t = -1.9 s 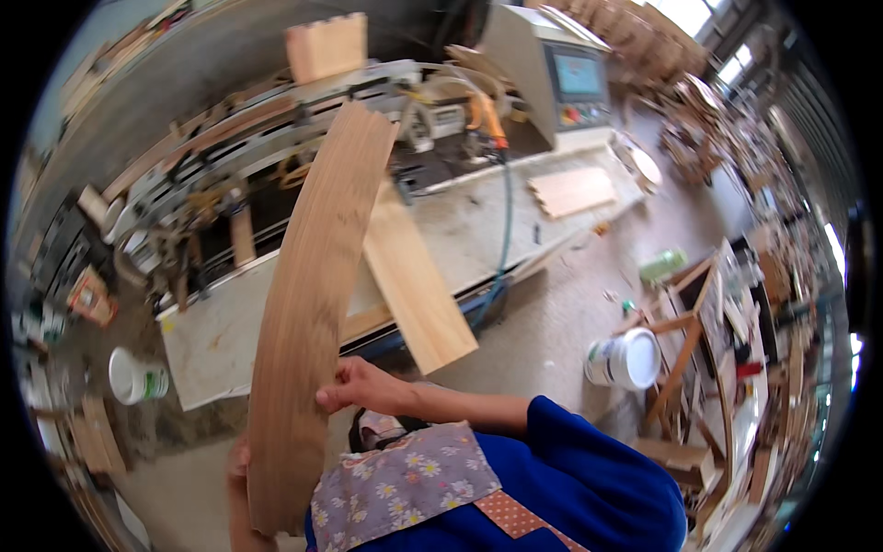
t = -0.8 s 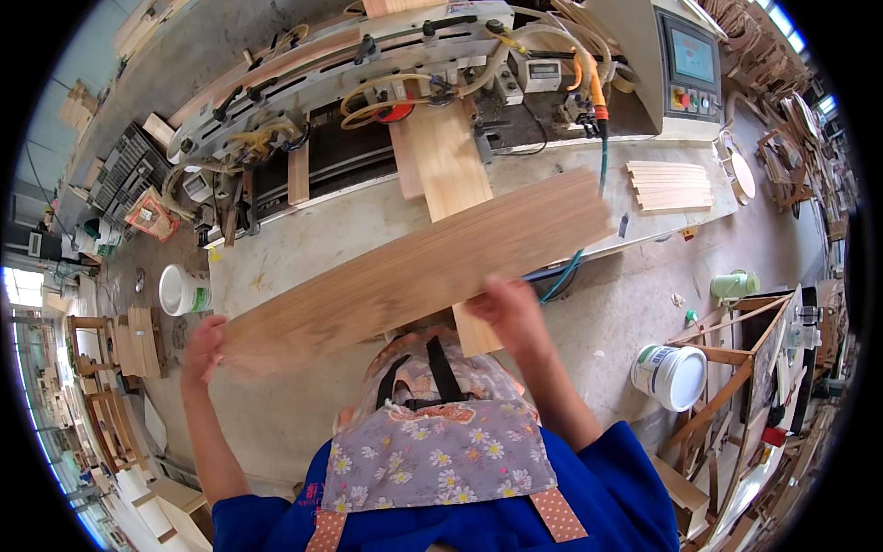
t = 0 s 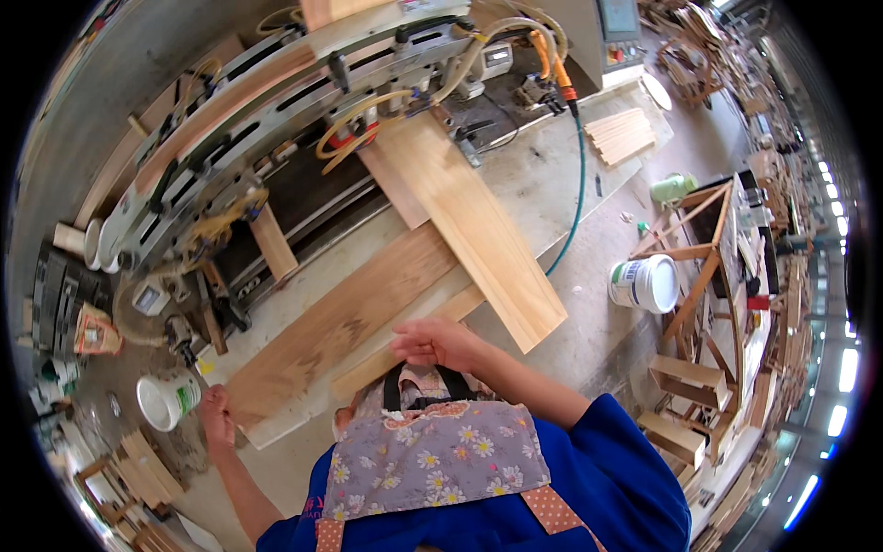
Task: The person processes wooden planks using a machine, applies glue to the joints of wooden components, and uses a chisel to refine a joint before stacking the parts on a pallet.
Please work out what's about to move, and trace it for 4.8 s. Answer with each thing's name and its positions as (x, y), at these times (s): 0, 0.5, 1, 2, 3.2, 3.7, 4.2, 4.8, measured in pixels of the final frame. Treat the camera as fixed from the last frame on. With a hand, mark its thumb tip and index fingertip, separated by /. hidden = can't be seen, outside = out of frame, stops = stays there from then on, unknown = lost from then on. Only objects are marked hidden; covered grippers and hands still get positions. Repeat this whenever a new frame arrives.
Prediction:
long dark brown plank: (362, 310) (393, 281) stops
reddish dovetailed board: (316, 14) (316, 14) outside outside (430, 15) (448, 23) stops
pale dovetailed board with a hole in its edge: (356, 7) (356, 7) (356, 7) (466, 83) (543, 159) (469, 283) (526, 345) (652, 400)
left hand: (221, 395)/(219, 388) (200, 76)/(176, 48) outside outside (353, 39)/(355, 1) (520, 291)/(535, 293) (592, 403)/(605, 400) (680, 442)/(684, 439)
right hand: (409, 325)/(395, 331) (554, 154)/(557, 151) (537, 110)/(550, 106) (556, 75)/(502, 53) (590, 203)/(551, 156) (630, 300)/(587, 270) (671, 436)/(657, 391) (683, 464)/(684, 450)

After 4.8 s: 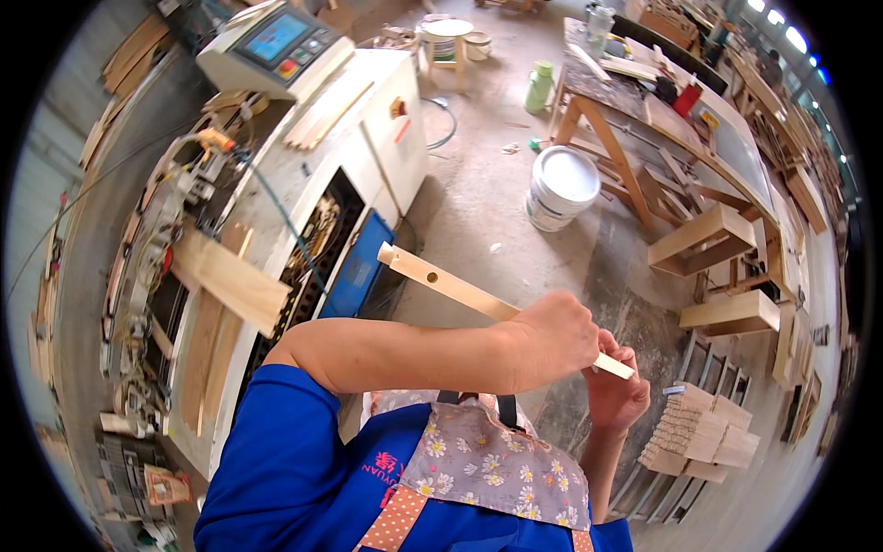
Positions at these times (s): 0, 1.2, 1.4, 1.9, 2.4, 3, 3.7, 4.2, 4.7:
pale dovetailed board with a hole in its edge: (504, 312) (613, 160) (626, 155) (651, 145) (652, 144) (653, 144) stops
left hand: (551, 352)/(556, 344) (648, 129)/(645, 121) (664, 120)/(659, 112) (681, 113)/(675, 106) (679, 112)/(674, 106) (677, 109)/(677, 102) (679, 109)/(678, 103) (679, 113)/(677, 106) (677, 117)/(676, 112)
right hand: (637, 379)/(620, 356) (710, 140)/(707, 141) (713, 105)/(713, 105) (698, 109)/(696, 110) (697, 103)/(696, 102) (698, 101)/(697, 99) (700, 104)/(697, 102) (698, 107)/(698, 108) (697, 110)/(696, 110)

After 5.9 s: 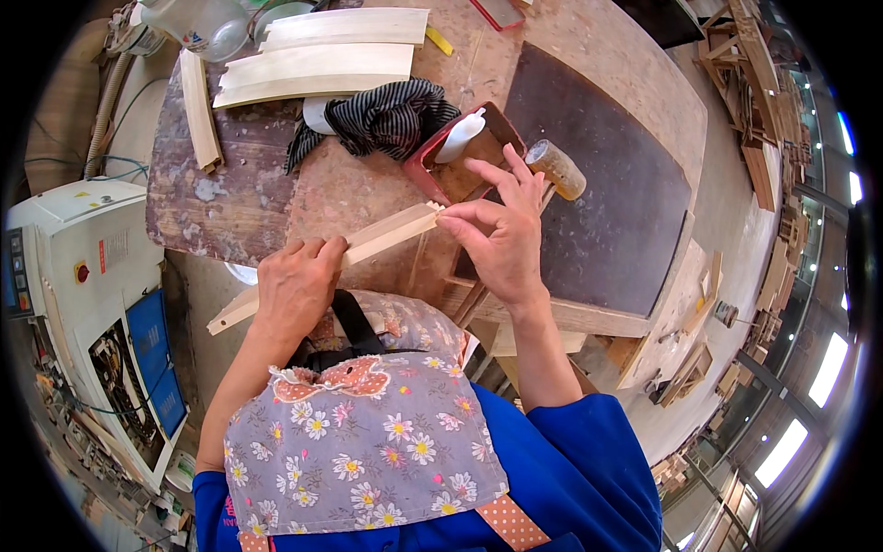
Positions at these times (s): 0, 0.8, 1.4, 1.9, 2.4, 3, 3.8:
right hand: (444, 223)/(448, 218) (448, 234)/(451, 212) (448, 241)/(448, 231) (452, 230)/(454, 229) (449, 230)/(454, 230) (447, 229)/(452, 229) (485, 158)/(499, 132)

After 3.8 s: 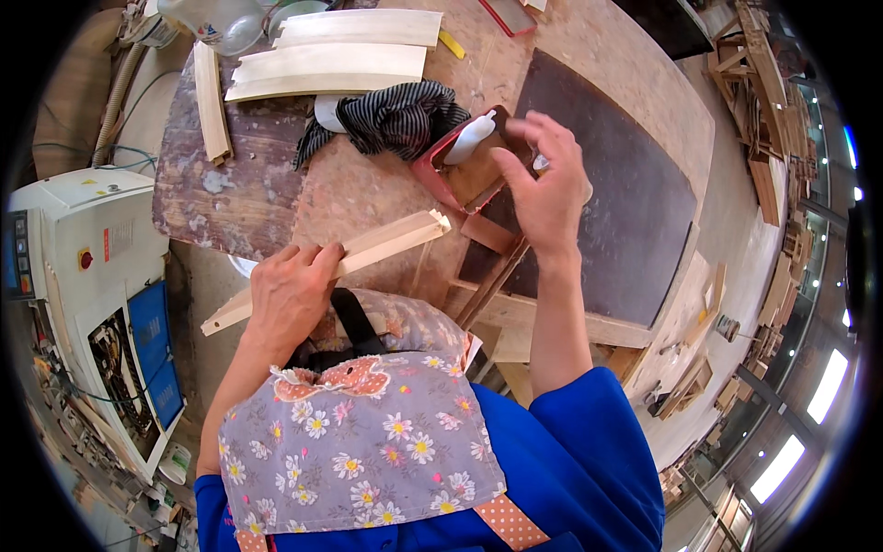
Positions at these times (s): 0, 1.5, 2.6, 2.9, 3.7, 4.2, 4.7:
small white glue bottle: (470, 138) (470, 138) (470, 138) (463, 143) (511, 248) stops
right hand: (493, 161)/(508, 135) (464, 224)/(464, 222) (485, 175)/(505, 133) (467, 156)/(472, 129) (514, 256)/(504, 237) (510, 257)/(499, 239) (514, 249)/(500, 225)

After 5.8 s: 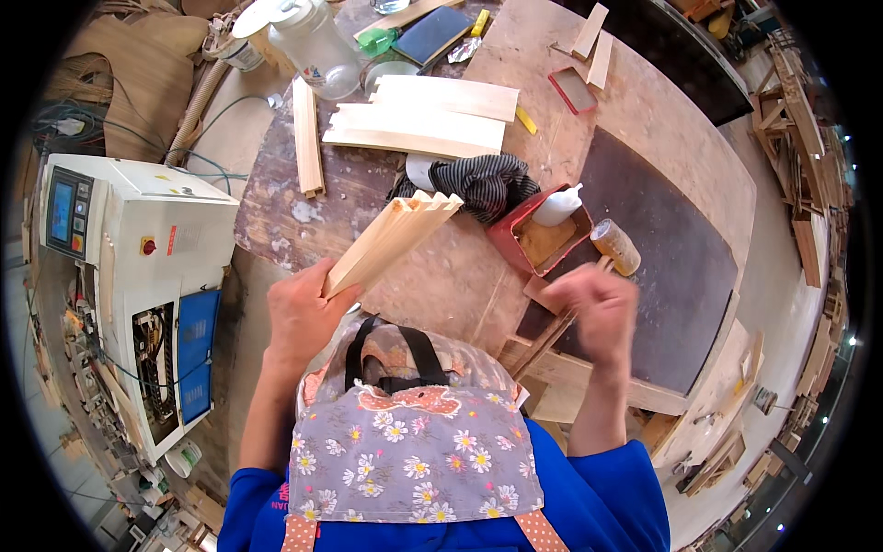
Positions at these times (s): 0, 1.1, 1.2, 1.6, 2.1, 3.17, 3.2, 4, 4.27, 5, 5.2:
pale dovetailed board with a hole in its edge: (362, 265) (304, 224) (331, 244) (390, 293) (400, 286) stops
left hand: (357, 290)/(341, 269) (298, 231)/(293, 215) (314, 253)/(299, 228) (407, 307)/(411, 278) (412, 294)/(416, 276) (428, 286)/(421, 274) (428, 286)/(421, 275) (430, 288)/(430, 272) stops
right hand: (554, 284)/(551, 280) (386, 300)/(379, 257) (403, 296)/(393, 267) (436, 308)/(426, 289) (540, 250)/(545, 254) (543, 247)/(544, 246) (543, 248)/(544, 248) (528, 264)/(530, 260) (518, 269)/(521, 266) (519, 269)/(520, 263) (527, 268)/(522, 259)

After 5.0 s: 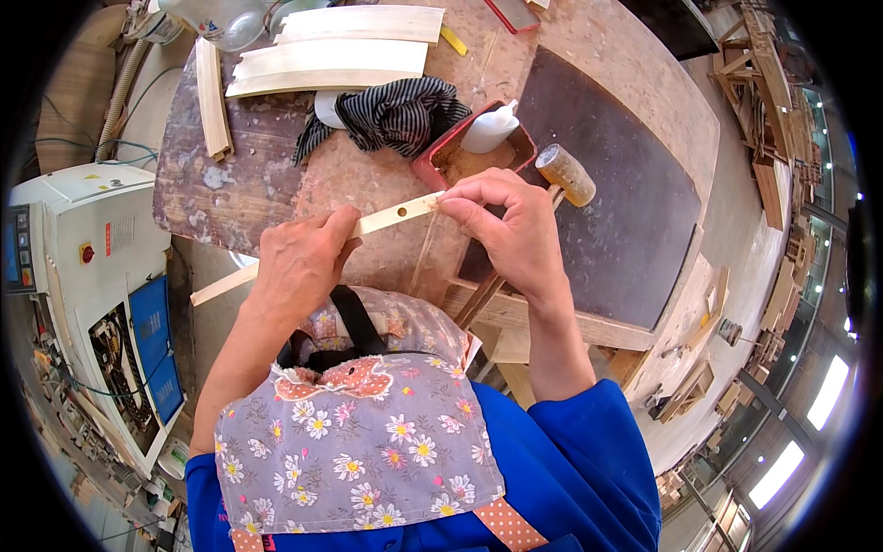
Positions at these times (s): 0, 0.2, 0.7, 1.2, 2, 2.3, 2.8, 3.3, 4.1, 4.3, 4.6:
right hand: (448, 207)/(449, 200) (457, 206)/(451, 195) (432, 215)/(443, 196) (442, 202)/(444, 201) (441, 207)/(444, 202) (441, 209)/(444, 204) (435, 223)/(441, 205) (439, 223)/(444, 208) (490, 145)/(510, 120) (485, 137)/(506, 113) (485, 174)/(490, 171)

